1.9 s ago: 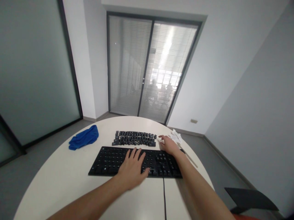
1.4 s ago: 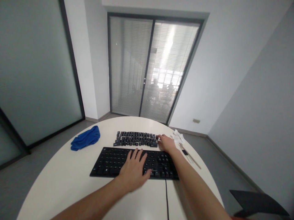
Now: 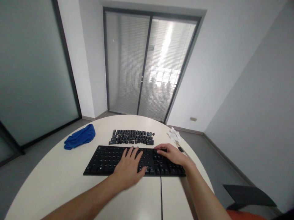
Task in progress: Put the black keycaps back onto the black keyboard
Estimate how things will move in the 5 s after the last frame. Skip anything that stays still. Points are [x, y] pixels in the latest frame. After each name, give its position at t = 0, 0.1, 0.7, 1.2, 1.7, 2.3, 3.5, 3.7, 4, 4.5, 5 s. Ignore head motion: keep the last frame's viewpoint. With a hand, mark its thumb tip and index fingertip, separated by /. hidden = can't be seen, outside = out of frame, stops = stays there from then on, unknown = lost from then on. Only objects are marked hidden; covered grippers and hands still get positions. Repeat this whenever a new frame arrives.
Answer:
right hand: [158, 151]/[155, 150] [158, 151]/[154, 150] [157, 153]/[154, 151] [157, 154]/[154, 152] [158, 153]/[154, 152] [158, 154]/[155, 153] [154, 152]/[155, 150] [154, 152]/[155, 150] [155, 147]/[155, 150] [157, 143]/[157, 135] [155, 137]/[153, 132]

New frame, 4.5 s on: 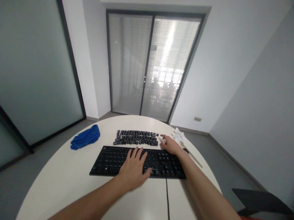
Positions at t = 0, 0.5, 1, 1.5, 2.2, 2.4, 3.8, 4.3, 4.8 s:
small black keycap: [158, 134] [158, 134] [167, 142] [169, 145] [165, 150] [165, 150] [165, 151] hidden hidden
right hand: [162, 144]/[161, 136] [159, 138]/[157, 132] [166, 144]/[163, 144] [168, 146]/[166, 142] [166, 151]/[163, 149] [165, 150]/[163, 150] [164, 150]/[165, 152] [164, 148]/[165, 151] [161, 135]/[161, 136]

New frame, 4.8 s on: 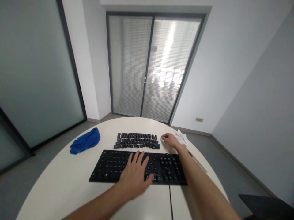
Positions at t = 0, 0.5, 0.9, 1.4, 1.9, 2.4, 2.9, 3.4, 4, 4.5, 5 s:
small black keycap: [156, 137] [154, 135] [157, 137] [161, 144] stops
right hand: [163, 138]/[162, 138] [153, 135]/[153, 135] [157, 136]/[157, 138] [161, 144]/[161, 145] [163, 144]/[163, 142] [162, 151]/[161, 151] [162, 149]/[163, 154] [161, 150]/[163, 154] [161, 150]/[163, 154] [162, 151]/[164, 156] [164, 150]/[162, 151]

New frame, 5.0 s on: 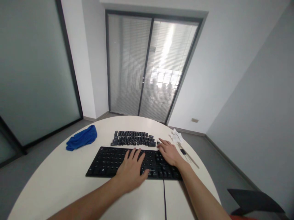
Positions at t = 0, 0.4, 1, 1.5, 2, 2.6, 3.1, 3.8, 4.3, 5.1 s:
small black keycap: [158, 143] [158, 144] [160, 145] [159, 145] [156, 148] [155, 150] [155, 150] [155, 150] hidden hidden
right hand: [160, 147]/[157, 148] [159, 146]/[157, 147] [160, 146]/[159, 148] [160, 147]/[158, 143] [158, 151]/[154, 147] [158, 151]/[153, 149] [158, 151]/[153, 150] [156, 149]/[153, 148] [156, 150]/[156, 153] [153, 158]/[154, 152]

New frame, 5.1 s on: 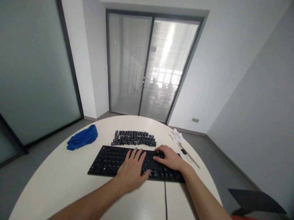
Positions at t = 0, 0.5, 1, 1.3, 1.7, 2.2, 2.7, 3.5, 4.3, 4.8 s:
wide black keycap: [153, 144] [152, 144] [156, 147] [160, 146] [162, 143] [154, 159] [151, 165] [152, 165] [152, 167] [152, 168]
left hand: [149, 170]/[146, 153] [149, 172]/[147, 154] [150, 172]/[147, 154] [150, 172]/[147, 154] [149, 173]/[148, 154] [147, 167]/[148, 155] [147, 165]/[150, 164] [149, 165]/[151, 165] [149, 167]/[152, 167] [149, 170]/[152, 171]
right hand: [154, 158]/[155, 152] [154, 157]/[152, 150] [156, 152]/[156, 151] [162, 145]/[160, 151] [163, 146]/[163, 148] [156, 162]/[155, 159] [154, 169]/[153, 165] [155, 166]/[153, 165] [155, 168]/[154, 168] [155, 171]/[154, 168]

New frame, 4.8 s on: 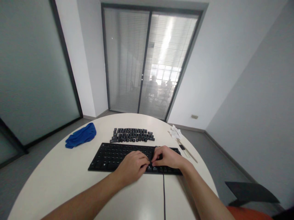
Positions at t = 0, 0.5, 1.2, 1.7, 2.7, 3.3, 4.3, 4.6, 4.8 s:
black keyboard: [139, 159] [139, 159] [139, 159] [143, 160] [146, 159] stops
small black keycap: hidden hidden hidden hidden [146, 140] [146, 141] [149, 159] [150, 161] [150, 162]
left hand: [148, 165]/[151, 166] [149, 174]/[149, 167] [148, 174]/[148, 168] [145, 174]/[149, 161] [146, 169]/[147, 153] stops
right hand: [153, 166]/[152, 163] [154, 163]/[153, 145] [154, 164]/[152, 147] [155, 154]/[155, 148] [152, 142]/[149, 141] [148, 145]/[145, 145] [151, 162]/[149, 159] [152, 164]/[148, 161] [152, 163]/[148, 162]

